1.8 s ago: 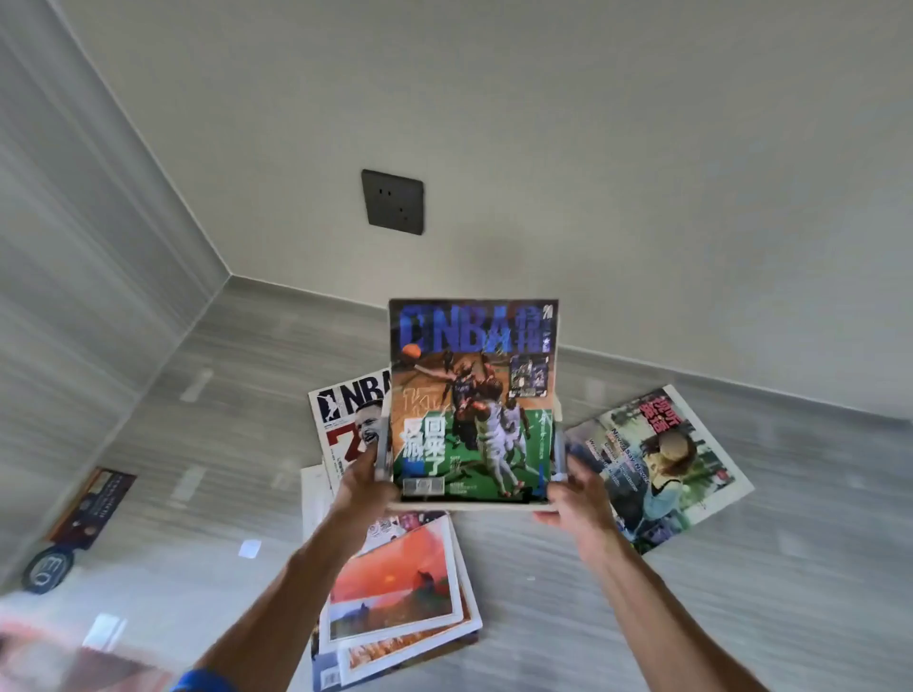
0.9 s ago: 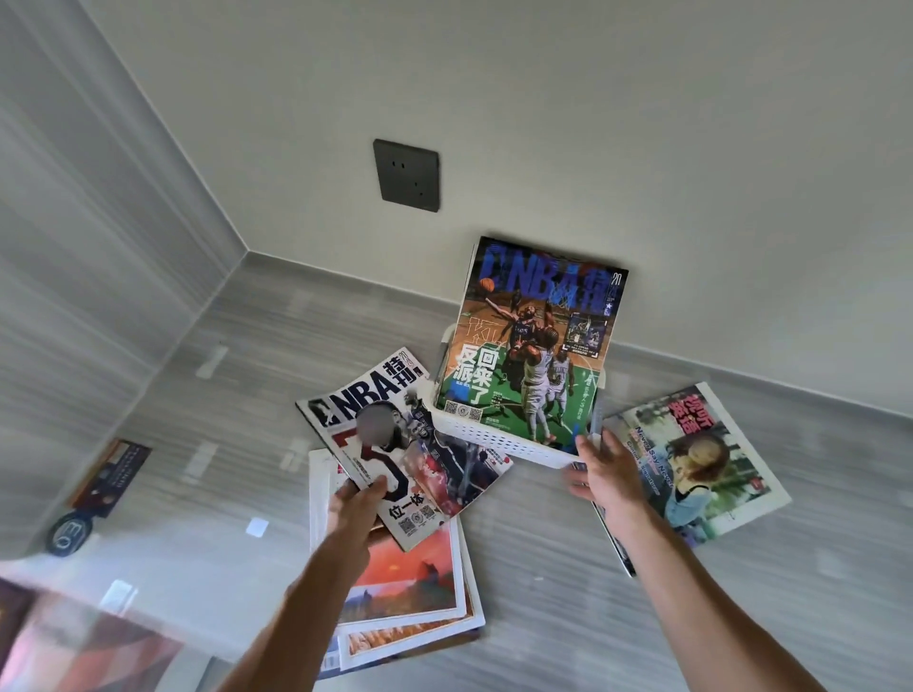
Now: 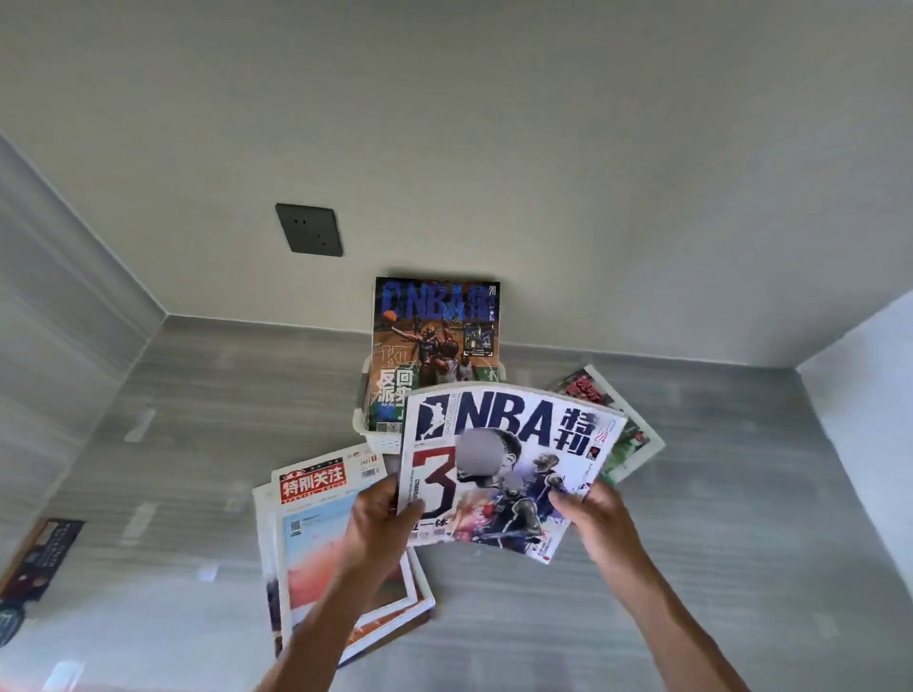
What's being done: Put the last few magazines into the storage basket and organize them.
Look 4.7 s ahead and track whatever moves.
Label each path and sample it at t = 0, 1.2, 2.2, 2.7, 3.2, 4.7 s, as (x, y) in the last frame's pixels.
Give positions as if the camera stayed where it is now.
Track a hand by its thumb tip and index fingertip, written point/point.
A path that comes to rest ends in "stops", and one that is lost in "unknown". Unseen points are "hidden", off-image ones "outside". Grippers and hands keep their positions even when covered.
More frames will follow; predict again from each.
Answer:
white NBA magazine with large 3: (499, 471) (414, 323) (352, 372) stops
magazine with blue and red cover: (340, 542) (340, 542) (340, 546) (339, 510) (424, 327) (435, 357)
magazine with orange wheat field cover: (378, 622) (378, 622) (378, 622) (378, 622) (378, 622) (439, 468)
left hand: (417, 506)/(431, 495) (370, 420)/(350, 391) (307, 593)/(302, 568) (298, 580)/(296, 542) (368, 362)/(375, 346) (385, 499)/(391, 499)
right hand: (547, 501)/(543, 476) (495, 407)/(499, 363) (425, 636)/(412, 601) (388, 526)/(388, 496) (474, 351)/(468, 344) (475, 481)/(469, 462)

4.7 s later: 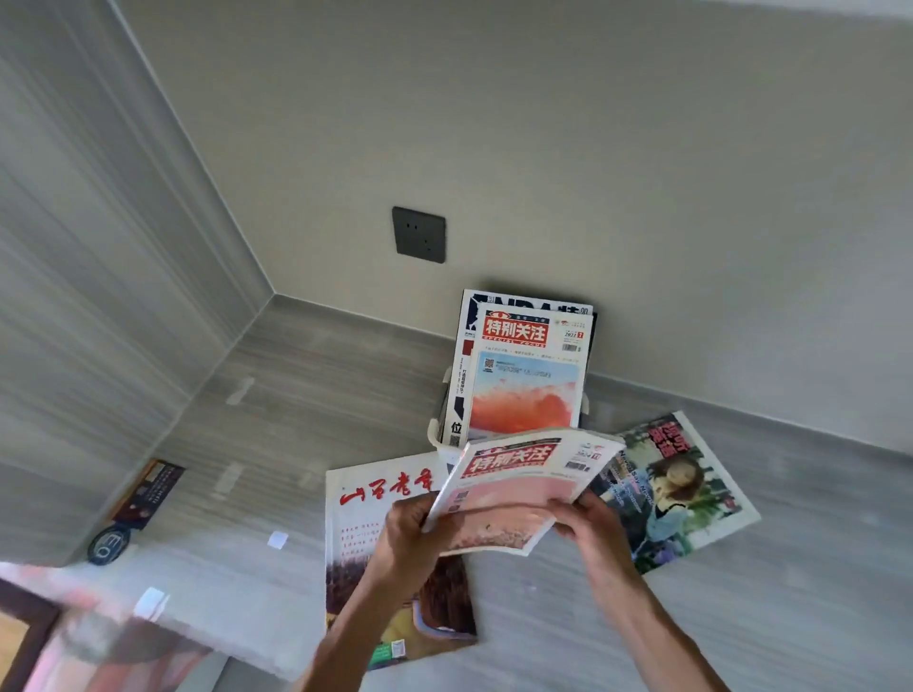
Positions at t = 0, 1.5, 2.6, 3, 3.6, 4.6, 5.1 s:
white plastic storage basket: (499, 432) (499, 432) (485, 481) (507, 508) (485, 499) (476, 595) (467, 554)
white NBA magazine with large 3: (519, 314) (519, 314) (528, 340) (519, 352) hidden hidden hidden
magazine with blue and red cover: (525, 378) (525, 378) (563, 435) hidden hidden hidden hidden
magazine with orange wheat field cover: (511, 492) (514, 385) (498, 415) (505, 438) hidden hidden hidden
white magazine with brown forest photo: (397, 559) (400, 555) (312, 491) (383, 457) (497, 424) (479, 515) (477, 507)
left hand: (459, 515)/(463, 515) (373, 608)/(348, 573) (260, 530)/(270, 527) (316, 480)/(324, 469) (427, 466)/(423, 440) (403, 603)/(390, 604) (453, 503)/(445, 461)
right hand: (549, 515)/(546, 494) (518, 535)/(511, 495) (535, 538)/(498, 499) (531, 534)/(504, 489) (544, 478)/(547, 460) (546, 615)/(563, 595) (504, 503)/(518, 462)

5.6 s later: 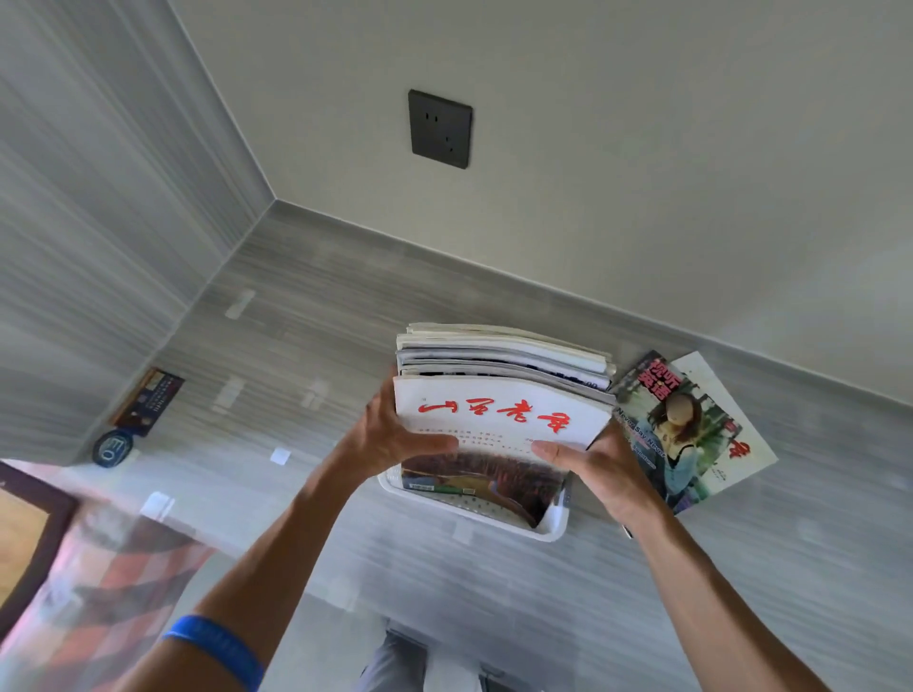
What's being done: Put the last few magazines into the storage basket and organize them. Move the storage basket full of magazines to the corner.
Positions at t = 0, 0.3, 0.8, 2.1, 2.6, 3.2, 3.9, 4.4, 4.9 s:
white plastic storage basket: (475, 495) (475, 495) (482, 488) (483, 465) stops
white magazine with brown forest photo: (492, 445) (494, 421) (493, 422) (447, 322) stops
magazine with woman and pink title: (660, 435) (660, 435) (660, 435) (654, 559) (677, 589) (556, 367) (475, 414) (468, 411) (468, 411)
white magazine with green landscape photo: (725, 435) (725, 435) (725, 435) (725, 435) (725, 435) (725, 435) (725, 435) (709, 486) (744, 566)
left hand: (455, 448)/(436, 394) (452, 425)/(435, 357) (395, 464)/(410, 419) (594, 585)/(593, 535) (649, 584)/(669, 606) (459, 418)/(464, 423) (467, 468)/(458, 429) (596, 523)/(619, 516) (640, 534)/(619, 505)
right hand: (529, 454)/(543, 407) (534, 442)/(560, 386) (553, 486)/(564, 461) (650, 674)/(631, 618) (684, 632)/(692, 600) (602, 423)/(599, 414) (607, 531)/(617, 481) (625, 617)/(634, 553) (682, 625)/(675, 635)

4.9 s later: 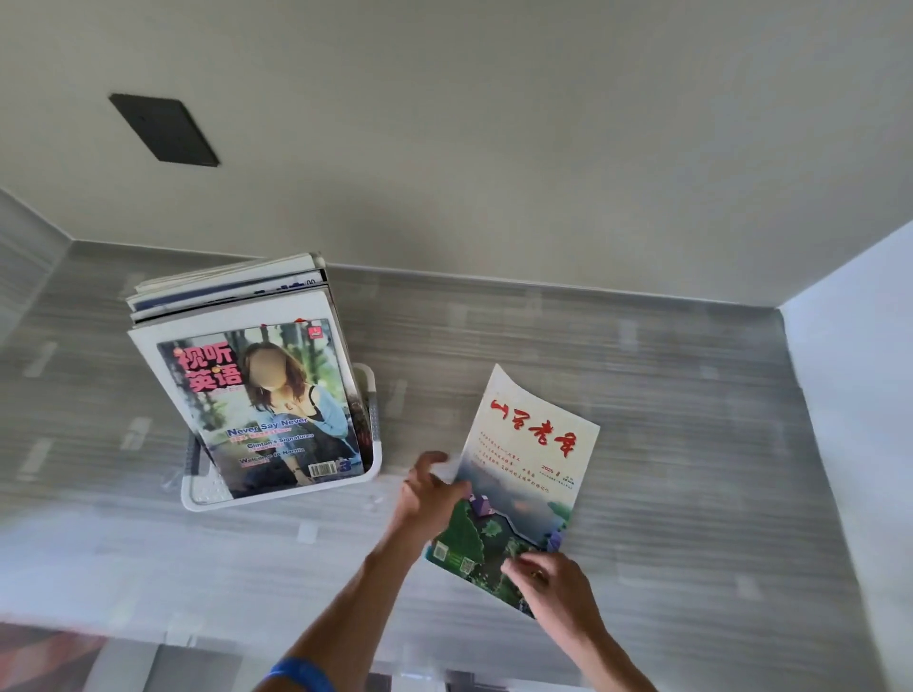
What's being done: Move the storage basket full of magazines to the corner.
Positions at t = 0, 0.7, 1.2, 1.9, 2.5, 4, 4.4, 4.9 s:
white magazine with green landscape photo: (514, 488) (421, 473) (256, 394) (307, 384) (293, 371) (264, 481) (273, 492) (279, 478)
left hand: (462, 484)/(448, 462) (333, 505)/(343, 484) (118, 432)/(134, 405) (223, 516)/(237, 482) (184, 466)/(187, 467) (199, 491)/(194, 434) (208, 505)/(201, 438) (206, 501)/(210, 443)
right hand: (504, 559)/(504, 571) (476, 513)/(469, 504) (347, 420)/(325, 398) (319, 504)/(312, 482) (364, 375)/(358, 372) (283, 480)/(308, 428) (295, 494)/(314, 440) (314, 483)/(320, 456)

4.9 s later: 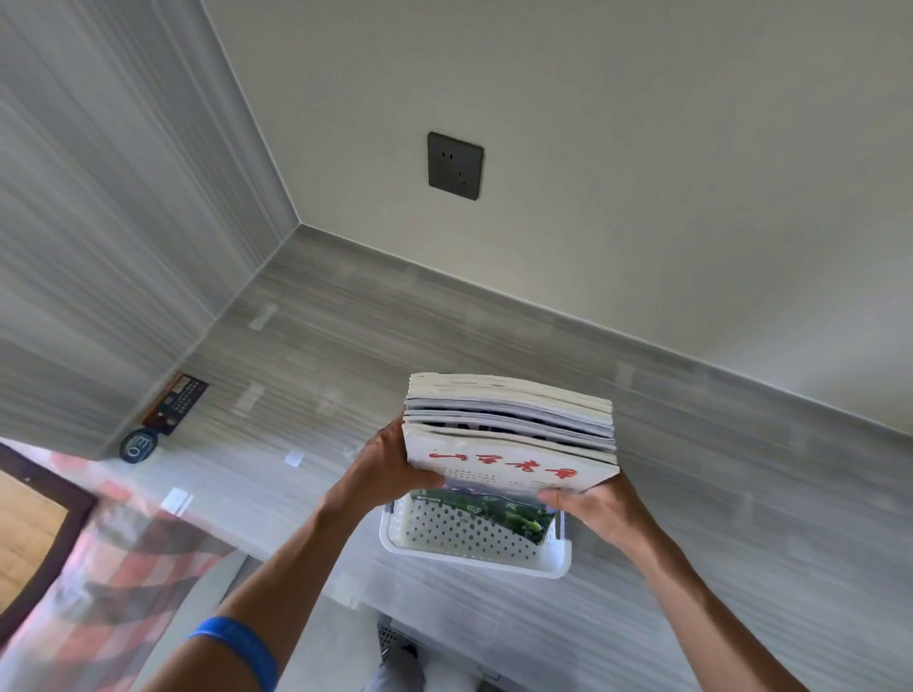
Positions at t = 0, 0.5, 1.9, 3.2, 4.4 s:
white plastic storage basket: (476, 528) (478, 519) (270, 438) (104, 383) (148, 395)
white magazine with green landscape photo: (496, 485) (496, 479) (301, 413) (135, 348) (145, 355)
left hand: (439, 487)/(441, 436) (413, 543)/(399, 541) (320, 474)/(319, 467) (104, 419)/(55, 416) (111, 475)/(96, 429)
right hand: (535, 500)/(541, 477) (548, 433)/(550, 339) (278, 393)/(195, 336) (151, 328)/(167, 280) (133, 459)/(151, 454)

